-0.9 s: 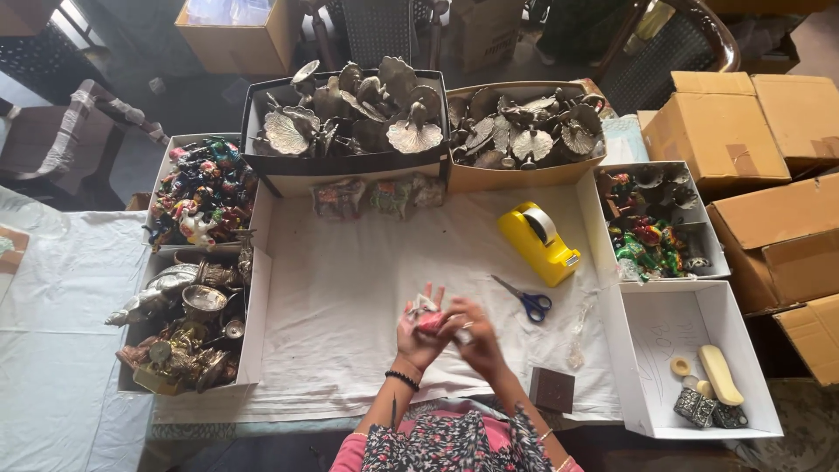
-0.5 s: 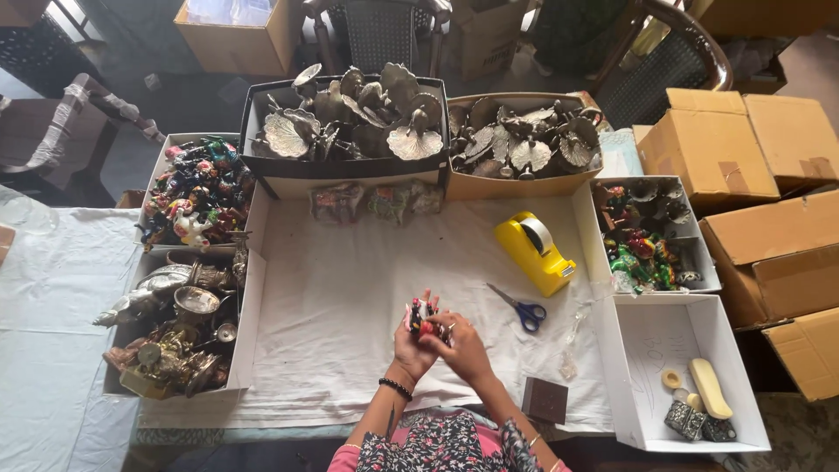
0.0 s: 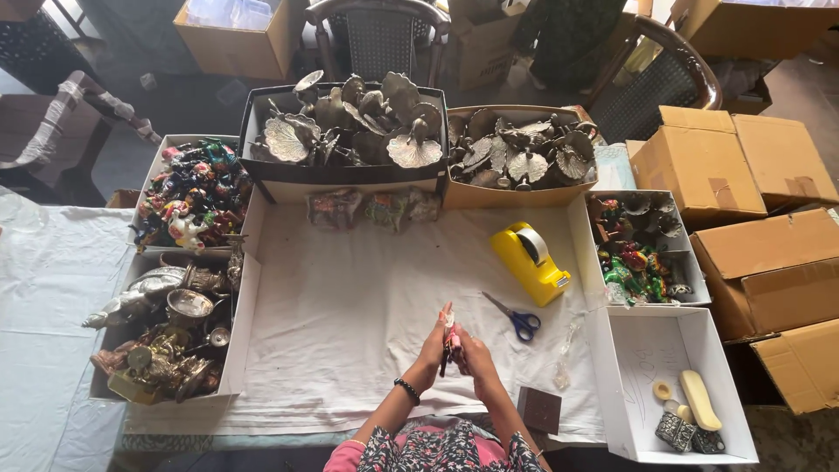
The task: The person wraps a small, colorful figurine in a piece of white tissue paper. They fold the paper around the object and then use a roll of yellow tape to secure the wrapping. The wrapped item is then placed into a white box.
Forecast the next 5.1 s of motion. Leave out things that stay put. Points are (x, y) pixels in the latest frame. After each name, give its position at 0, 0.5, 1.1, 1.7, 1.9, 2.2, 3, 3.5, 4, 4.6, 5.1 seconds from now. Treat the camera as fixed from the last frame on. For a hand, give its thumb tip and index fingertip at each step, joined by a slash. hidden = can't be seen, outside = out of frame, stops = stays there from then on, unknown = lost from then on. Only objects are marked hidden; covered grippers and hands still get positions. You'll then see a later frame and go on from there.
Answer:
red and black animal figurine: (452, 342) (450, 341) (462, 326) (464, 327) (457, 344) (467, 329) (450, 328) (440, 330) (464, 333) (443, 313) (446, 323)
white tissue paper: (450, 320) (452, 320) (449, 325) (446, 323) (448, 328) (437, 329) (433, 335) (432, 327) (438, 332) (429, 331) (447, 329)
left hand: (441, 314)/(452, 305) (441, 322)/(458, 319) (453, 328)/(464, 328) (453, 332)/(465, 335) (452, 336)/(463, 349) (430, 333)/(441, 333) (423, 331)/(442, 331) (423, 328)/(437, 327) (421, 332)/(439, 328) (421, 332)/(438, 327) (447, 342)/(443, 321)
right hand: (458, 327)/(455, 349) (458, 325)/(454, 345) (459, 331)/(461, 334) (455, 338)/(462, 329) (467, 327)/(464, 342) (482, 319)/(476, 312) (454, 333)/(462, 320) (457, 327)/(456, 314) (475, 328)/(469, 342) (444, 339)/(450, 326) (447, 345)/(451, 326)

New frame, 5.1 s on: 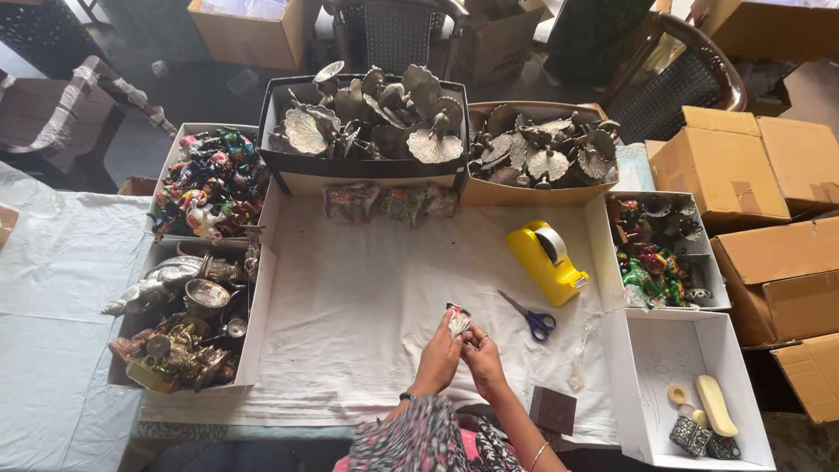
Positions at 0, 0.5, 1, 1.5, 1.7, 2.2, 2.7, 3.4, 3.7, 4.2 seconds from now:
red and black animal figurine: (458, 319) (454, 323) (454, 337) (455, 325) (455, 320) (459, 322) (467, 319) (460, 312) (451, 300) (439, 321)
white tissue paper: (458, 325) (430, 323) (438, 313) (454, 317) (468, 328) (477, 311) (485, 293) (475, 304) (496, 296) (446, 308)
left hand: (458, 338)/(454, 317) (431, 333)/(433, 323) (420, 312)/(434, 307) (434, 316)/(454, 300) (447, 315)/(450, 316) (451, 321)/(450, 317) (450, 322)/(448, 315) (451, 307)/(450, 310) (446, 308)/(437, 307) (432, 330)/(432, 315)
right hand: (457, 341)/(460, 322) (463, 344)/(463, 321) (470, 318)/(477, 298) (444, 324)/(451, 316) (476, 336)/(467, 330) (461, 328)/(461, 323) (501, 309)/(483, 290) (481, 316)/(472, 304) (494, 305)/(494, 289) (447, 318)/(440, 305)

